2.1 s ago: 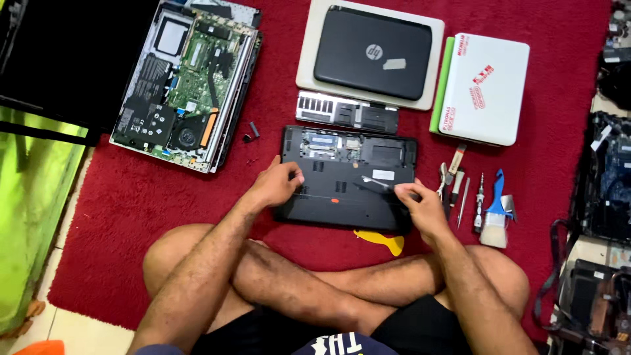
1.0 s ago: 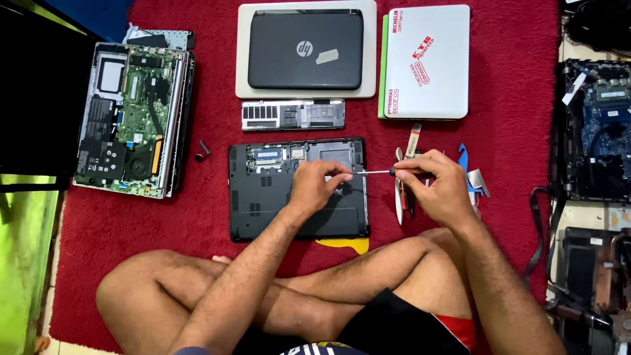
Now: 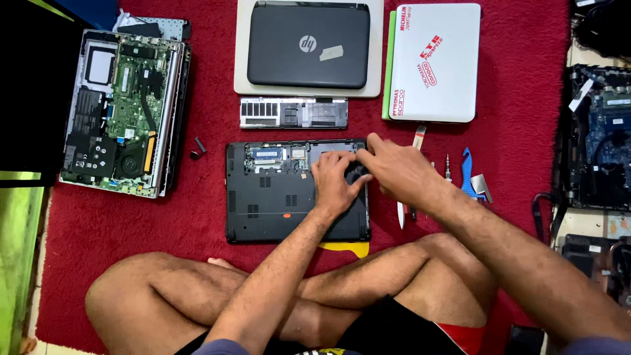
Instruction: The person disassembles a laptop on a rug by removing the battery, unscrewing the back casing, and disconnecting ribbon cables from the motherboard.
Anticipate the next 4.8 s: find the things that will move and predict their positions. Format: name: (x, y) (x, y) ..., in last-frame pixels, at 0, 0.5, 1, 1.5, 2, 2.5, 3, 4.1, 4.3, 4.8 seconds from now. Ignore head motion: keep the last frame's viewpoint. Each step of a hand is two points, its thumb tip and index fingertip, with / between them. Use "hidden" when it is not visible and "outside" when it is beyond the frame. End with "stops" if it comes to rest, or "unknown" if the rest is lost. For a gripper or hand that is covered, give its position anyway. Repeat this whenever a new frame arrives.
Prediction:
screwdriver with red and black handle: (361, 161) (357, 166) (362, 162) (362, 159) (362, 159) (361, 159) (363, 163) (360, 166) (369, 165) (376, 154)
left hand: (370, 176)/(358, 162) (367, 166)/(362, 166) (363, 171)/(360, 145) (202, 181)/(206, 176) (199, 178)/(197, 182) (313, 180)/(312, 189) (357, 184)/(351, 189) (356, 184)/(350, 188) (361, 184)/(356, 187) (349, 164)/(350, 158)
right hand: (384, 171)/(369, 162) (368, 169)/(359, 159) (377, 166)/(369, 156) (364, 156)/(372, 155) (368, 157)/(368, 150) (367, 163)/(367, 158) (369, 165)/(360, 140) (366, 164)/(366, 155) (389, 175)/(380, 160) (382, 154)/(381, 147)

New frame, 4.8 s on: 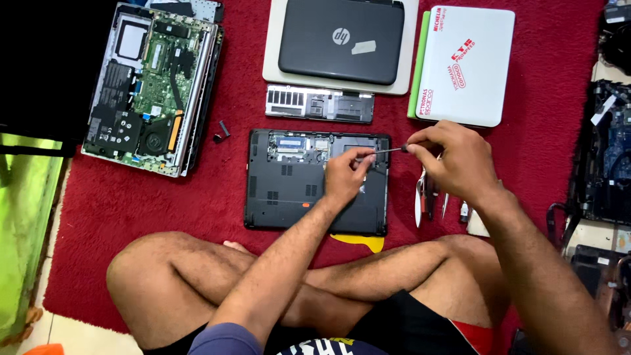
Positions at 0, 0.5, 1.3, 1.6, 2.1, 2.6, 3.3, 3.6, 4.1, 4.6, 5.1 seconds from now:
screwdriver with red and black handle: (402, 149) (412, 142) (398, 134) (392, 139) (384, 144) (380, 140) (378, 141) (378, 140) (398, 135) (405, 121) (392, 143)
left hand: (372, 158)/(374, 151) (379, 146)/(382, 142) (387, 151)/(387, 139) (403, 142)/(396, 121) (398, 149)/(392, 131) (394, 138)/(390, 132) (391, 140)/(388, 134) (389, 140)/(383, 138) (297, 121)/(291, 111) (223, 145)/(219, 138) (252, 137)/(254, 130)
right hand: (412, 148)/(411, 141) (423, 137)/(424, 132) (401, 129)/(404, 129) (399, 133)/(401, 118) (398, 127)/(401, 122) (405, 128)/(406, 125) (400, 128)/(399, 127) (395, 131)/(389, 126) (397, 135)/(390, 103) (396, 131)/(396, 118) (380, 149)/(385, 136)

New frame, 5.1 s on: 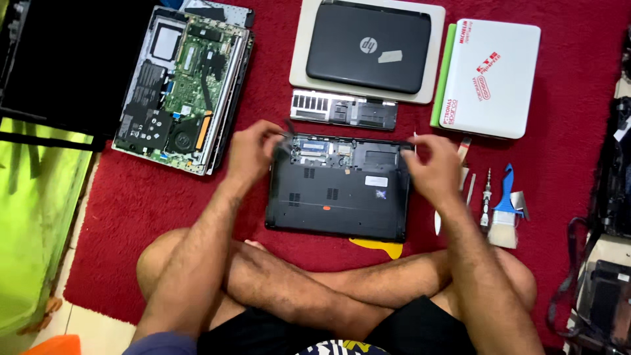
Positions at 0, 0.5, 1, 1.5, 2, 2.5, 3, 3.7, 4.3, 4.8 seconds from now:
screwdriver with red and black handle: (415, 150) (416, 163) stops
left hand: (279, 139)/(282, 132) (347, 161)/(350, 159) (344, 159)/(344, 158) (341, 154)/(339, 155) (345, 158)/(339, 153) (343, 158)/(343, 158) (340, 163)/(336, 158) (340, 159)/(340, 157) (342, 156)/(337, 153) (345, 160)/(342, 156)
right hand: (406, 156)/(412, 143) (360, 168)/(361, 159) (360, 161)/(361, 153) (359, 161)/(360, 152) stops

